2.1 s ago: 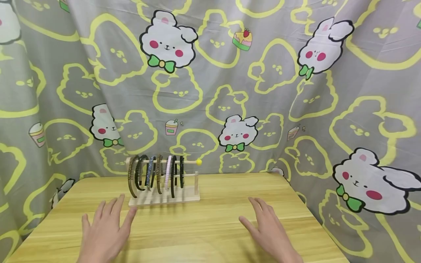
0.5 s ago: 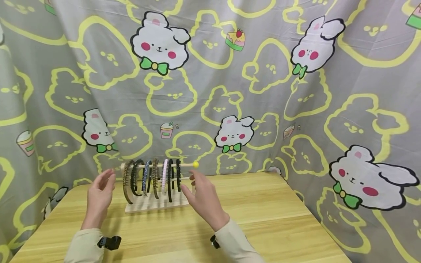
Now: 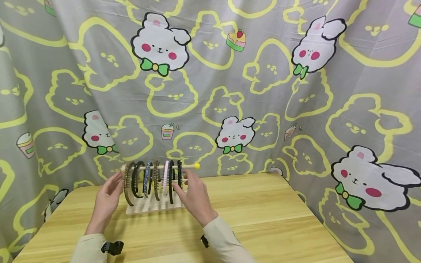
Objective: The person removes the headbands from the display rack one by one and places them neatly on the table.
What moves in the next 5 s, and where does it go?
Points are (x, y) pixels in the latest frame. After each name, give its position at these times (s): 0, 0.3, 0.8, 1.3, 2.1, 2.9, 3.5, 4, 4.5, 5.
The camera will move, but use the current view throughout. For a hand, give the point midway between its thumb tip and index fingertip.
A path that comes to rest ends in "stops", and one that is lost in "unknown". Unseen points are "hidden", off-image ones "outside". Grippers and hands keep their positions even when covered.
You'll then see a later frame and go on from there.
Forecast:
small black toothed headband: (180, 174) (180, 174) (180, 174) (180, 173) (180, 173) (188, 173) (193, 171) (198, 170) (203, 169) (210, 171)
right hand: (177, 177) (176, 178) (177, 175) (178, 175) (180, 177) (190, 171) (198, 170) (206, 169) (214, 168) (223, 172)

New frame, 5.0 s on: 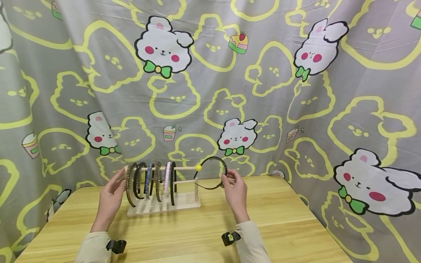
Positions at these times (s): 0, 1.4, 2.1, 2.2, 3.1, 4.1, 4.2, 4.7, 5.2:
small black toothed headband: (211, 172) (218, 190) (218, 196) stops
right hand: (224, 174) (233, 193) (232, 199) (232, 199) (233, 201) (206, 174) (199, 173) (176, 179) (173, 179)

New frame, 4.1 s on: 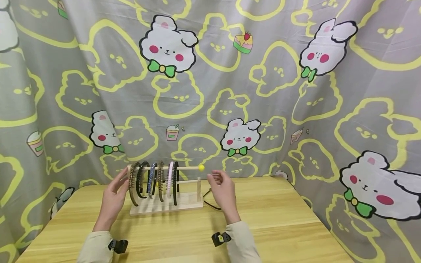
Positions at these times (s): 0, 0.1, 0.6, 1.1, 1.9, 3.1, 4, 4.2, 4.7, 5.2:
large black headband: (176, 183) (176, 183) (176, 183) (176, 183) (176, 179) (184, 178) (194, 174) (197, 173) (204, 174) (210, 174)
right hand: (209, 174) (203, 174) (179, 179) (176, 179) (172, 180) (189, 175) (207, 175) (211, 175) (219, 178) (226, 179)

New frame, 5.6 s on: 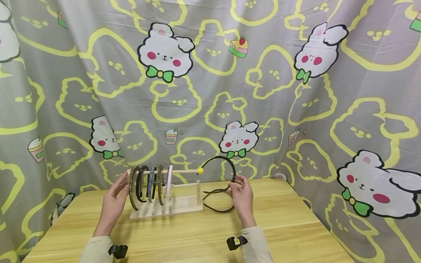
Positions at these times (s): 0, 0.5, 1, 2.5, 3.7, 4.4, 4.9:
large black headband: (218, 175) (234, 174) (249, 180) (249, 197) stops
right hand: (233, 180) (252, 182) (266, 188) (267, 203) (264, 203) (248, 186) (214, 183)

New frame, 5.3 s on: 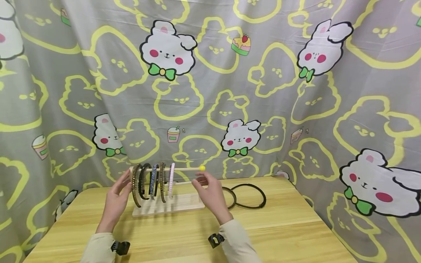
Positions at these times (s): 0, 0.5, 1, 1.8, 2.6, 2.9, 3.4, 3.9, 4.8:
pale pink headband: (172, 179) (172, 179) (173, 177) (173, 178) (186, 178) (192, 177) (199, 175) (209, 175) (234, 171)
right hand: (192, 178) (174, 176) (168, 178) (175, 179) (192, 177) (200, 176) (211, 175) (223, 177) (251, 176)

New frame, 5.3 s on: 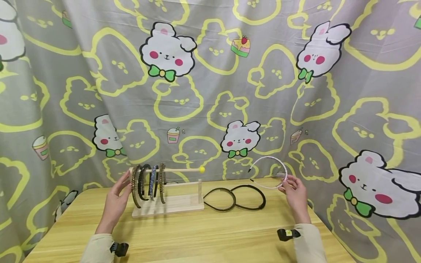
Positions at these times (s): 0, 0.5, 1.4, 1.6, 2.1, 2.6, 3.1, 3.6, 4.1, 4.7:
pale pink headband: (269, 172) (285, 182) (285, 195) (285, 195) (283, 196) stops
right hand: (287, 179) (303, 190) (304, 202) (303, 202) (300, 203) (299, 204) (300, 203) (287, 184) (248, 176) (198, 171)

